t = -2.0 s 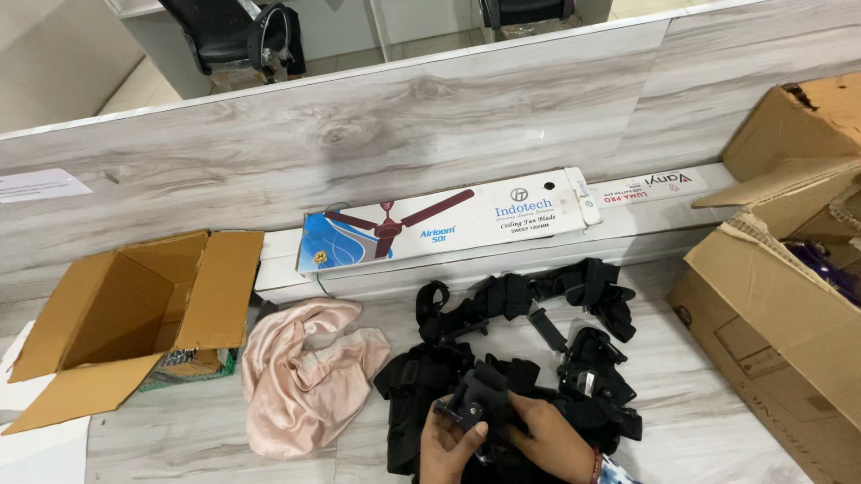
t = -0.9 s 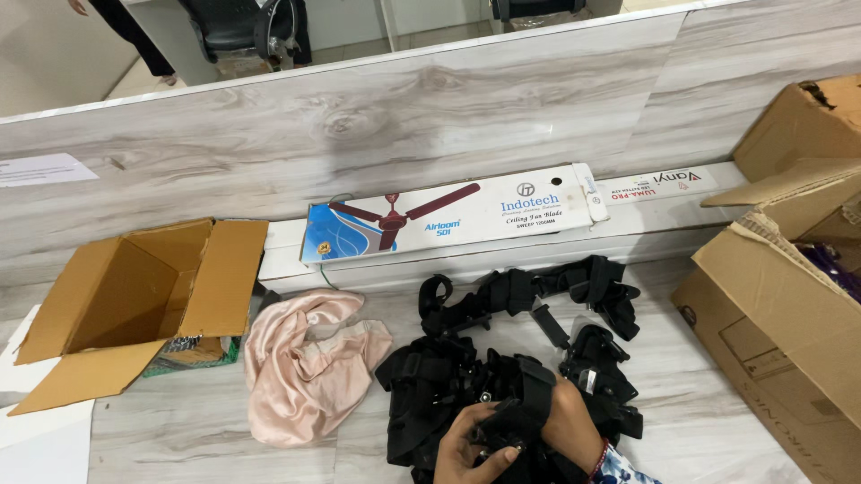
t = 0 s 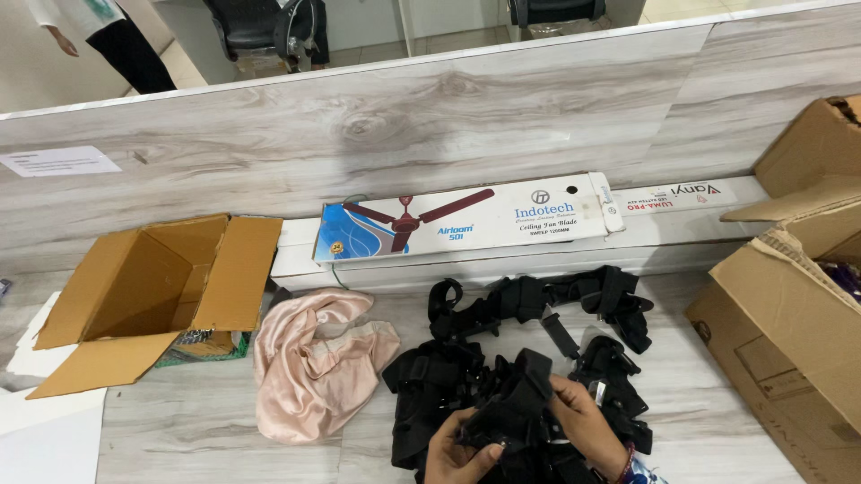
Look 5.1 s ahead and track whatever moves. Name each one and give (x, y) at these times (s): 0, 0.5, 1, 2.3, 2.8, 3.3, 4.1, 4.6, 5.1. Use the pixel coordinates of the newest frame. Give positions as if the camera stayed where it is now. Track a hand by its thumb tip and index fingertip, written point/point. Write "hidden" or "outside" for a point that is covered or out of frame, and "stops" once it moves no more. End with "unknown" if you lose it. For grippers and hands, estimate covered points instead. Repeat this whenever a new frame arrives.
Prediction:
black head strap with phone mount: (509, 414) (514, 432) (525, 434) (530, 436) (536, 447) (529, 448) (602, 411) outside outside
left hand: (498, 439)/(490, 414) (508, 459)/(497, 410) (531, 471)/(491, 416) (461, 459)/(505, 440) (501, 457)/(511, 439) (504, 454)/(514, 432) (605, 439)/(572, 382) outside/(805, 422) outside
right hand: (541, 393)/(523, 389) (533, 415)/(501, 389) (540, 421)/(526, 388) (539, 407)/(525, 383) (543, 436)/(532, 410) (557, 430)/(530, 424) (654, 440)/(681, 379) outside outside

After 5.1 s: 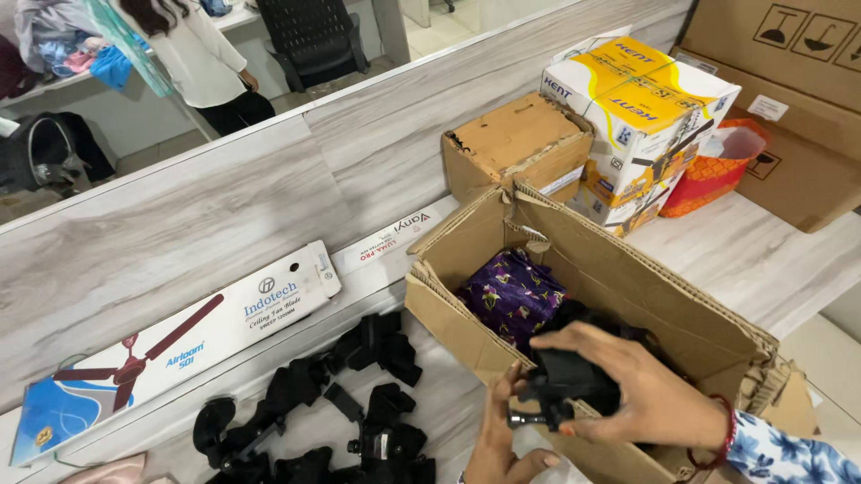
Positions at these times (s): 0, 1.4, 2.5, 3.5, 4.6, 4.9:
black head strap with phone mount: (569, 383) (552, 260) (564, 253) (538, 358) hidden hidden
left hand: (564, 461)/(517, 368) (568, 299)/(553, 299) (520, 282)/(523, 252) (549, 289)/(546, 274) (558, 291)/(550, 276) (546, 300)/(552, 290)
right hand: (569, 433)/(539, 345) (542, 277)/(551, 241) (561, 247)/(572, 235) (539, 383)/(513, 353) (547, 385)/(520, 363) (538, 334)/(528, 321)

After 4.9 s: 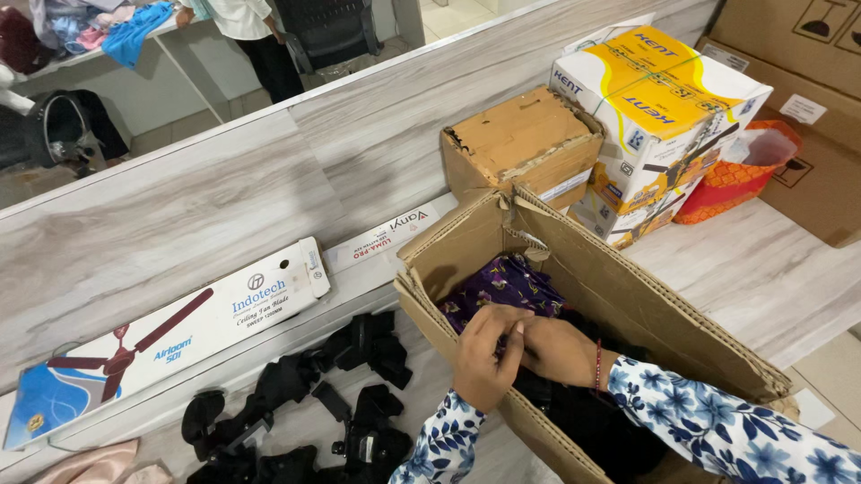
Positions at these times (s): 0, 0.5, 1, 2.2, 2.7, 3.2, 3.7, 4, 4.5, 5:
left hand: (519, 326)/(525, 316) (367, 429)/(371, 416) outside outside outside outside outside outside outside outside
right hand: (518, 352)/(508, 337) (446, 455)/(431, 418) outside outside outside/(267, 470) (294, 472)/(290, 448) outside/(261, 448) outside outside outside

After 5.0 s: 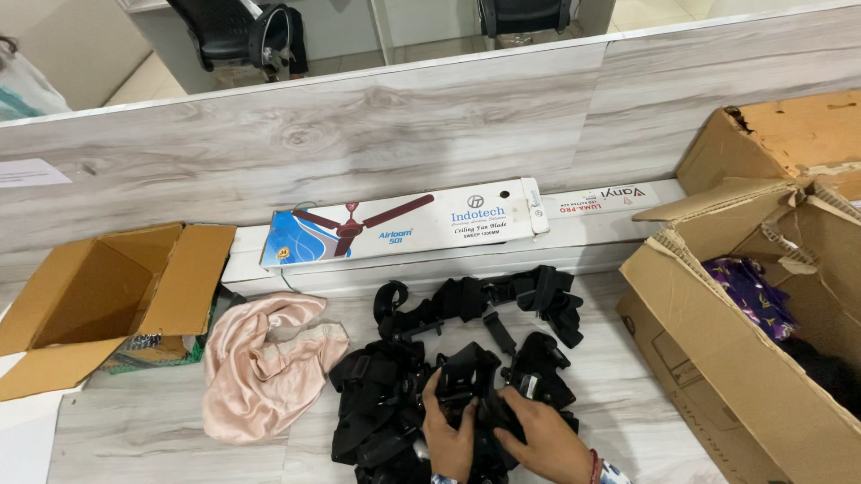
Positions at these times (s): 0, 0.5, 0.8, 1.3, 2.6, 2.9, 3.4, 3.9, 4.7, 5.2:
black head strap with phone mount: (474, 387) (480, 379) (474, 381) (512, 417) (525, 388) (572, 399) outside outside outside (798, 415)
left hand: (473, 403)/(438, 366) (483, 404)/(439, 361) (467, 391)/(427, 367) (500, 445)/(490, 411) (504, 393)/(507, 370) (561, 423)/(558, 385) (637, 410)/(644, 401) (796, 390)/(858, 366) (779, 391)/(805, 400) (789, 388)/(811, 399)
right hand: (499, 436)/(499, 400) (494, 426)/(501, 378) (503, 438)/(501, 381) (518, 440)/(515, 350) (504, 425)/(502, 392) (560, 434)/(553, 417) outside outside outside (847, 455)/(825, 453)

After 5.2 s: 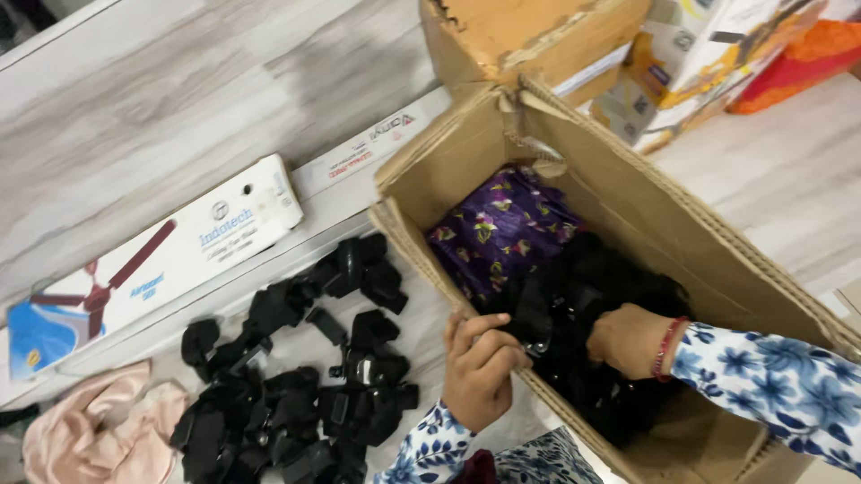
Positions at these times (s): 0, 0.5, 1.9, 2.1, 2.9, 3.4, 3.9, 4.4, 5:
black head strap with phone mount: (579, 329) (535, 330) hidden hidden hidden hidden hidden hidden hidden
black head strap with phone mount: (215, 351) (215, 351) (196, 355) (155, 374) outside outside outside outside outside
left hand: (504, 355)/(519, 365) (426, 427)/(442, 403) (224, 372)/(228, 353) (157, 370)/(149, 356) outside outside outside outside/(238, 470) outside/(264, 451)
right hand: (614, 361)/(601, 362) (548, 335)/(529, 286) outside/(324, 459) (313, 481)/(315, 443) (292, 456)/(280, 430) outside/(268, 441) outside/(197, 483) outside/(196, 470) outside/(190, 470)

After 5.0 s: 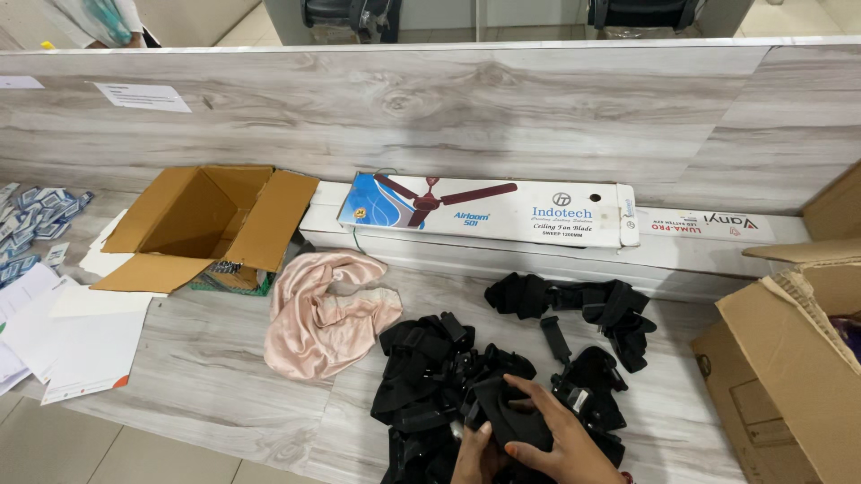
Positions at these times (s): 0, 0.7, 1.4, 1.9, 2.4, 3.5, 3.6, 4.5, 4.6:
black head strap with phone mount: (506, 417) (499, 424) (488, 438) (489, 427) (490, 413) (460, 439) (459, 439) (725, 460) (806, 475)
left hand: (488, 422)/(487, 402) (502, 445)/(477, 427) (520, 448)/(483, 408) (503, 424)/(486, 402) (460, 415)/(467, 419) (444, 439)/(462, 423) (437, 441)/(450, 412) (606, 439)/(604, 414) (619, 439)/(620, 422)
right hand: (502, 448)/(505, 376) (516, 429)/(516, 396) (486, 466)/(478, 408) (487, 454)/(492, 399) (522, 394)/(499, 396) (469, 435)/(455, 420) (486, 428)/(468, 404) outside/(774, 442) outside/(846, 459)

